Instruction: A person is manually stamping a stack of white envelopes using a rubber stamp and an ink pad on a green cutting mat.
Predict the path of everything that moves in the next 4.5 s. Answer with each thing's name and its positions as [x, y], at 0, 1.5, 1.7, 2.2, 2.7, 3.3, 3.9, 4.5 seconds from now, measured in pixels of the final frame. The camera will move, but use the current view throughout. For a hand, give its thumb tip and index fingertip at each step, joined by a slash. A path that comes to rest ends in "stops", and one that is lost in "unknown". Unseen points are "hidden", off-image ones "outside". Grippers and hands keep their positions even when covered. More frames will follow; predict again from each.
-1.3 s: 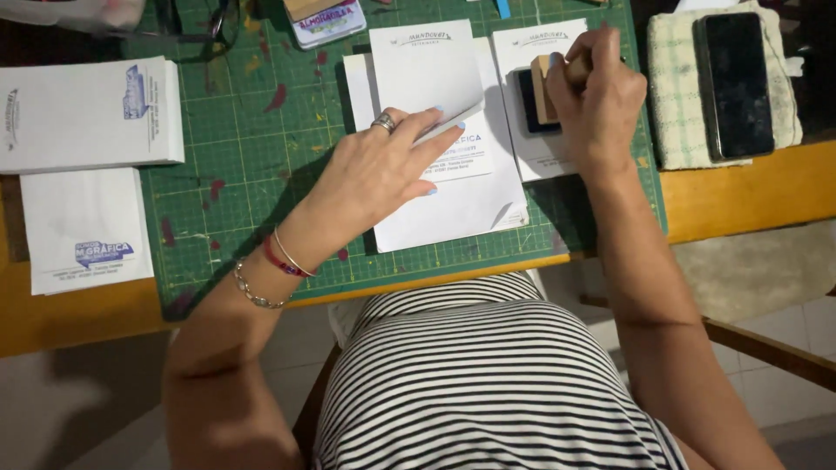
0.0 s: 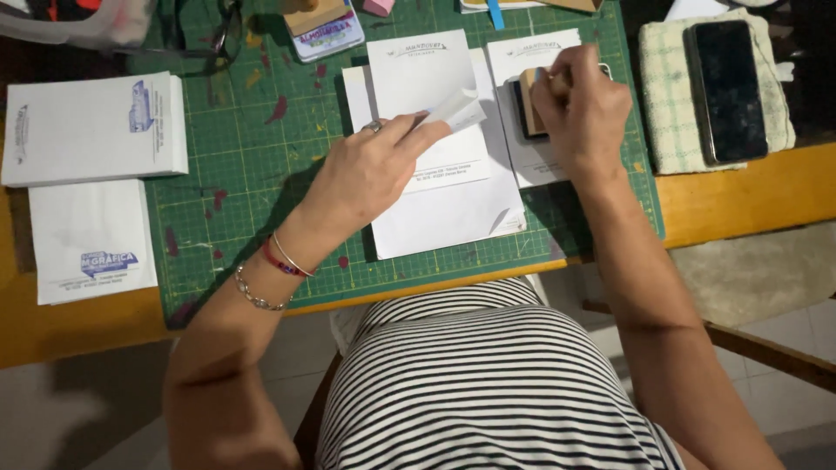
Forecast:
wooden-handled rubber stamp: [545, 95] [447, 146] [447, 145] [558, 94] [544, 98] [556, 94] [539, 101] [553, 96]
left hand: [398, 140]/[443, 125] [392, 129]/[427, 85] [416, 138]/[421, 98] [404, 129]/[432, 121] [400, 135]/[434, 125] [424, 161]/[442, 128] [427, 191]/[445, 135] [420, 158]/[423, 158]
right hand: [538, 72]/[562, 70] [453, 145]/[462, 129] [448, 143]/[462, 129] [556, 72]/[576, 73] [537, 71]/[561, 77] [552, 63]/[578, 68] [535, 73]/[558, 76] [547, 65]/[575, 67]

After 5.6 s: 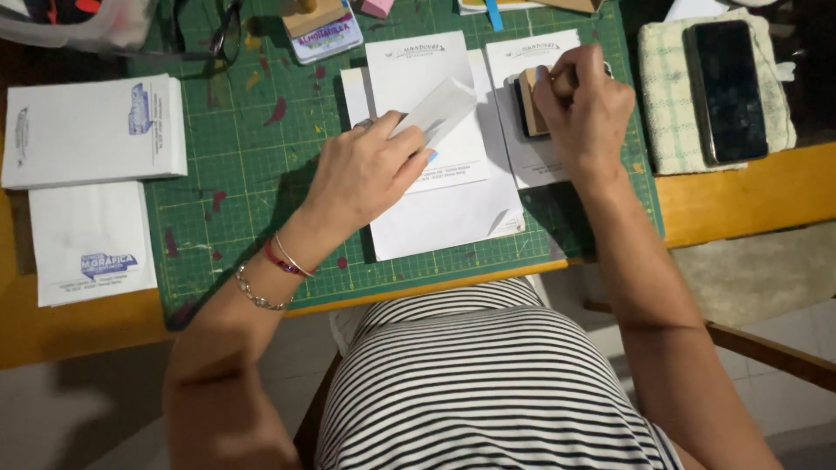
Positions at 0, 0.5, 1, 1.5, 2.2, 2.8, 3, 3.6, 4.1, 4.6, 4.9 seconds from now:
wooden-handled rubber stamp: [545, 95] [479, 135] [443, 146] [444, 146] [554, 92] [556, 89] [554, 87] [548, 95] [557, 86] [545, 94] [484, 130]
left hand: [426, 148]/[405, 152] [391, 125]/[426, 110] [389, 119]/[419, 98] [418, 135]/[419, 107] [398, 134]/[434, 118] [401, 145]/[438, 126] [430, 167]/[439, 125] [429, 191]/[442, 130] [418, 148]/[409, 157] [398, 123]/[438, 90] [390, 120]/[399, 53]
right hand: [539, 67]/[565, 70] [479, 139]/[492, 117] [444, 149]/[453, 128] [445, 148]/[454, 130] [550, 62]/[576, 65] [556, 58]/[581, 63] [551, 55]/[581, 56] [542, 62]/[570, 69] [558, 64]/[578, 63] [545, 67]/[567, 68] [494, 133]/[500, 110]

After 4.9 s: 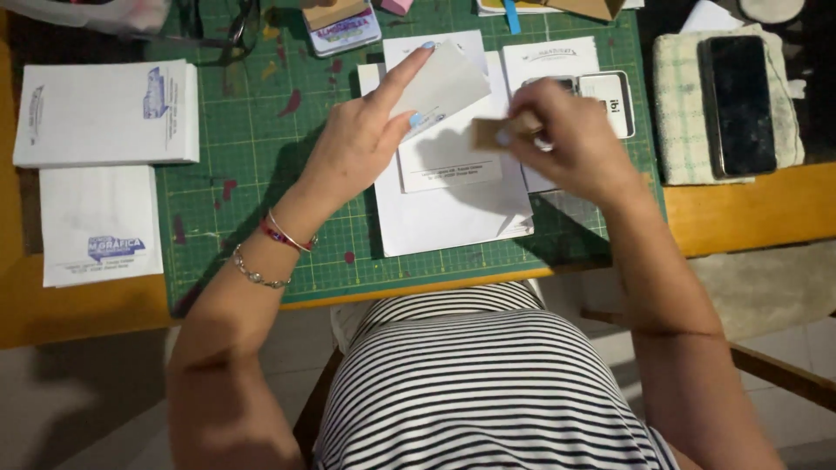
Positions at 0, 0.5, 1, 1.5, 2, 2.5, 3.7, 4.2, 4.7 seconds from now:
wooden-handled rubber stamp: [499, 132] [457, 144] [454, 144] [491, 138] [575, 94] [564, 98] stops
left hand: [405, 117]/[420, 51] [409, 117]/[419, 52] [412, 117]/[422, 53] [410, 120]/[428, 60] [424, 140]/[456, 126] [423, 140]/[452, 130] [442, 182]/[449, 139] [431, 153]/[430, 155] [429, 153]/[440, 143]
right hand: [508, 135]/[516, 113] [466, 145]/[469, 127] [464, 145]/[470, 130] [504, 141]/[502, 124] [580, 78]/[597, 67] [562, 80]/[584, 72] [562, 87]/[582, 75] [557, 89]/[575, 78] [539, 223]/[528, 133]

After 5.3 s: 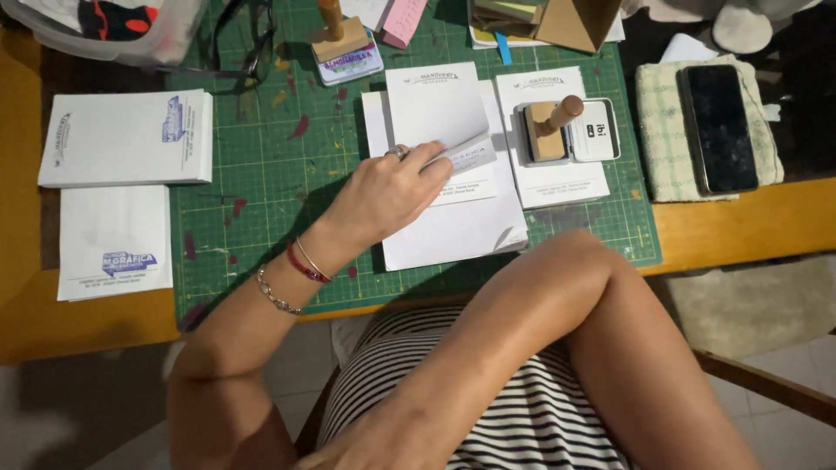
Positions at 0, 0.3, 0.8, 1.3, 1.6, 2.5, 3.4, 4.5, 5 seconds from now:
wooden-handled rubber stamp: [550, 125] [550, 125] [548, 127] [547, 130] [549, 130] [552, 121] [455, 165] [571, 116] [553, 125]
left hand: [437, 173]/[442, 166] [435, 167]/[442, 163] [420, 160]/[459, 151] [426, 165]/[464, 149] [425, 164]/[464, 149] [415, 150]/[455, 135] [411, 139]/[451, 117] [421, 162]/[456, 154] [445, 211]/[463, 154]
right hand: outside/[322, 469] outside [554, 110]/[559, 82] [547, 117]/[559, 104] [550, 118]/[560, 107] [554, 109]/[577, 94] [464, 171]/[460, 142] [571, 102]/[589, 93] [550, 110]/[569, 104]

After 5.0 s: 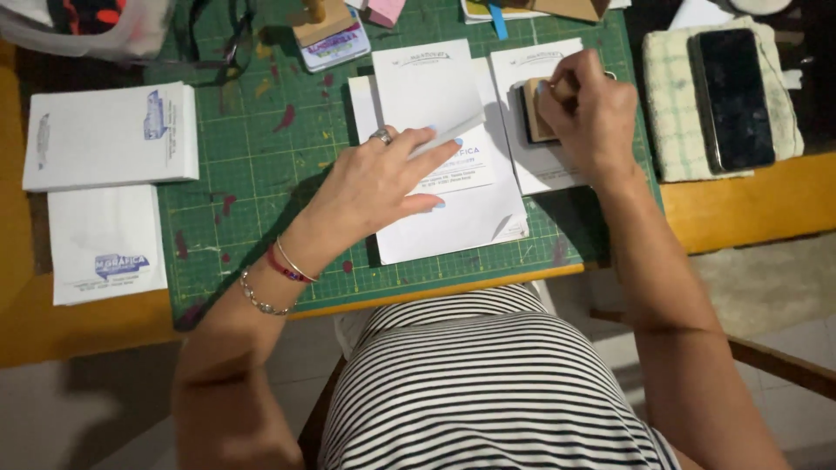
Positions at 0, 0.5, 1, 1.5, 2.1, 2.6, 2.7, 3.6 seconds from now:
left hand: [436, 201]/[451, 142] [429, 195]/[450, 141] [427, 180]/[450, 140] [423, 157]/[413, 160] [434, 163]/[412, 159] [427, 153]/[418, 152] [423, 146]/[411, 153] [435, 160]/[434, 142]
right hand: [544, 87]/[563, 80] [534, 84]/[555, 80] [546, 83]/[562, 77] [537, 85]/[554, 80] [549, 84]/[569, 72] [542, 80]/[561, 61] [548, 78]/[577, 48] [450, 166]/[460, 154]

